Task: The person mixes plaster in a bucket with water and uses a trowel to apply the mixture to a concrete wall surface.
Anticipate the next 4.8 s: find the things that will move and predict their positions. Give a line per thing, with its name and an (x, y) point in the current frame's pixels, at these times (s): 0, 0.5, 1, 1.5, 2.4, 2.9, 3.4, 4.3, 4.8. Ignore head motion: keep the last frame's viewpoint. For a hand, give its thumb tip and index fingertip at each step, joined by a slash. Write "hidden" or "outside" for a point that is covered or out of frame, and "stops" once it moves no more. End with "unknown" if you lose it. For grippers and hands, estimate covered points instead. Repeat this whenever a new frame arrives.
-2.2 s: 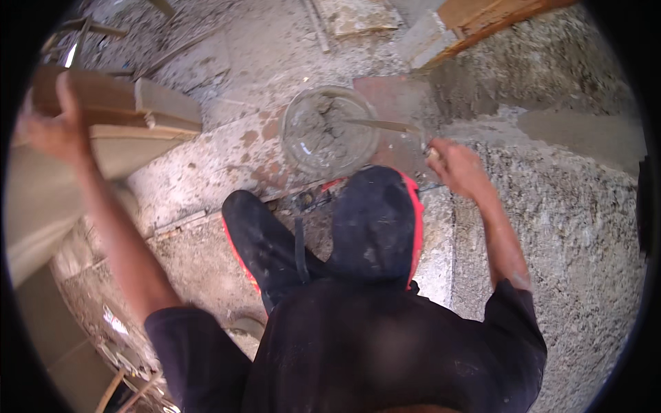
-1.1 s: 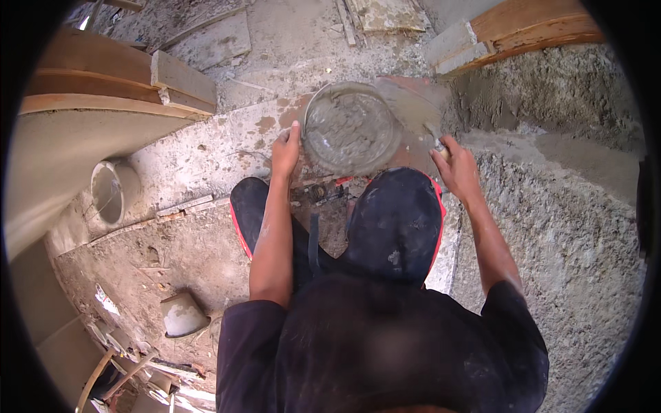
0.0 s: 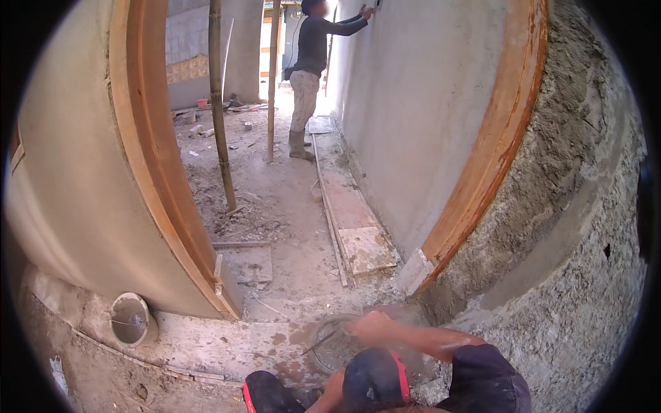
pointed steel trowel with wooden handle: (328, 337) (393, 294) (410, 333) (396, 324) (367, 349) (346, 346) (391, 335) (354, 335) (468, 296)
left hand: (360, 380)/(358, 373) (356, 356)/(352, 355) (316, 333)/(323, 340) (308, 358)/(310, 365) (323, 347)/(323, 352) (314, 350)/(316, 356) (337, 353)/(332, 357) (282, 367)/(272, 361) (280, 366)/(271, 358)
right hand: (359, 335)/(353, 329) (402, 328)/(405, 318) (422, 356)/(427, 347) (407, 346)/(408, 339) (389, 349)/(392, 348) (386, 356)/(379, 360) (415, 344)/(417, 340) (380, 350)/(385, 343) (473, 312)/(473, 321)

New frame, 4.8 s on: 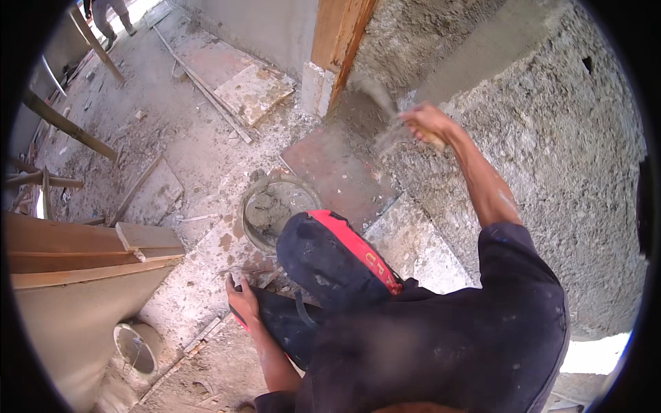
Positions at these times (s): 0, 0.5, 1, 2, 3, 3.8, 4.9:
pointed steel trowel with wooden handle: (384, 103) (371, 124) (401, 95) (284, 197) (289, 213) (373, 138) (442, 110)
left hand: (241, 280)/(229, 277) (235, 286)/(221, 284) (235, 294)/(223, 291) (249, 235)/(240, 237) (247, 230)/(249, 229) (244, 302)/(225, 304) (236, 297)/(224, 297)
right hand: (399, 121)/(404, 132) (386, 166)/(393, 158) (402, 129)/(406, 132) (319, 184)/(319, 181) (343, 229)/(343, 217) (396, 151)/(401, 161) (431, 155)/(434, 151)

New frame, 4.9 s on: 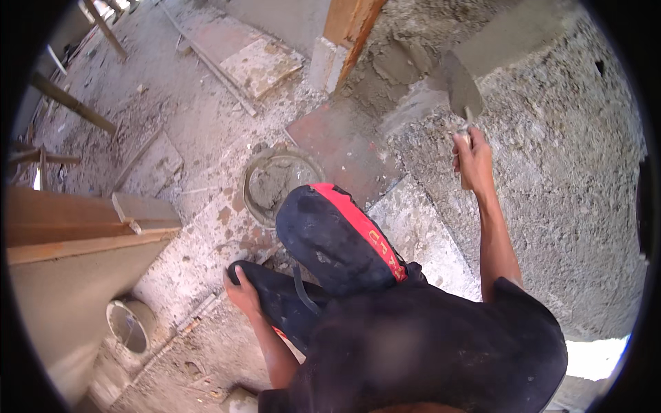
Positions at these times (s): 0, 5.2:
pointed steel trowel with wooden handle: (464, 95) (403, 54)
right hand: (450, 136)/(452, 134) (409, 77)/(411, 81)

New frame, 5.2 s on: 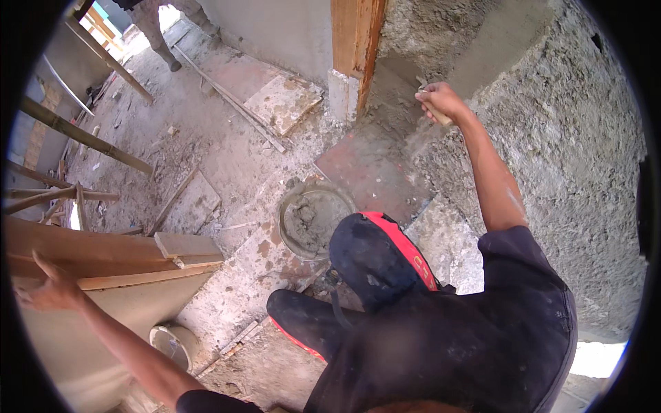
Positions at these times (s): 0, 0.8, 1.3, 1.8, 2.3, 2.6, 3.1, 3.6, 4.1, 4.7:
pointed steel trowel with wooden handle: (407, 74) (332, 200) (354, 214) (309, 210) (436, 57) (414, 126) (345, 208) (343, 218) (299, 212) (426, 156)
right hand: (418, 96)/(421, 100) (369, 200)/(371, 194) (383, 231)/(384, 228) (353, 208)/(356, 196) (454, 83)/(455, 95) (427, 167)/(428, 165) (380, 201)/(379, 195) (383, 229)/(385, 225) (348, 212)/(350, 193) (465, 173)/(475, 171)

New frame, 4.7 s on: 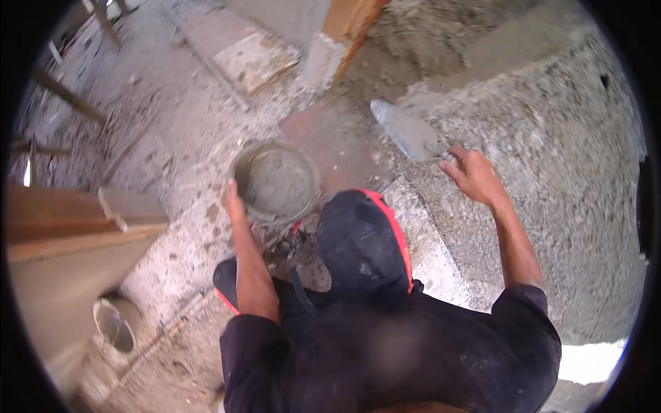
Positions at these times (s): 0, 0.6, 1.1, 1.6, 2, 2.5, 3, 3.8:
pointed steel trowel with wooden handle: (412, 136) (312, 195) (292, 172) (391, 68) (432, 95) (473, 60) (287, 231) (363, 60)
round bucket of wet plaster: (276, 182) (302, 180) (280, 186) stops
left hand: (236, 178)/(243, 179) (280, 175)/(271, 171) (219, 210)/(231, 206) (212, 226)/(222, 220) (220, 216)/(227, 214) (219, 218)/(226, 216) (191, 247)/(193, 238) (217, 249)/(205, 252)
right hand: (449, 161)/(458, 161) (338, 206)/(337, 201) (337, 177)/(338, 166) (454, 94)/(453, 103) (455, 110)/(461, 119) (496, 88)/(510, 92) (383, 204)/(376, 178) (378, 78)/(390, 83)

